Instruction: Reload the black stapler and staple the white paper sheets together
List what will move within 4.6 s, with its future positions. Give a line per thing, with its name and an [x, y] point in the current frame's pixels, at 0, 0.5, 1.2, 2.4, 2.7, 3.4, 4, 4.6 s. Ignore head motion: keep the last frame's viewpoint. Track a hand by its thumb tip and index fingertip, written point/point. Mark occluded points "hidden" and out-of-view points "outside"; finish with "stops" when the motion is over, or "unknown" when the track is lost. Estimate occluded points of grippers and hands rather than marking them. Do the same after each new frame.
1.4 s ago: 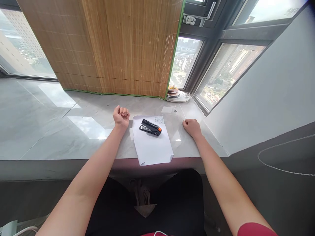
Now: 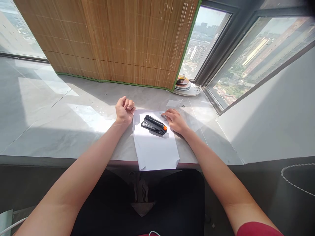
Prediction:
black stapler with orange end: [155, 125] [155, 125] [155, 125] [183, 120] [185, 121] [179, 121] [122, 120] [123, 119]
white paper sheets: [156, 140] [156, 140] [156, 140] [184, 135] [185, 135] [178, 134] [121, 135] [123, 134]
left hand: [127, 94]/[123, 107] [128, 95]/[122, 107] [128, 95]/[123, 106] [123, 94]/[119, 106] [123, 95]/[118, 107] [111, 96]/[110, 106] [77, 97]/[79, 110] [73, 96]/[79, 110]
right hand: [166, 116]/[160, 117] [166, 116]/[159, 116] [166, 116]/[159, 117] [182, 126]/[182, 118] unknown

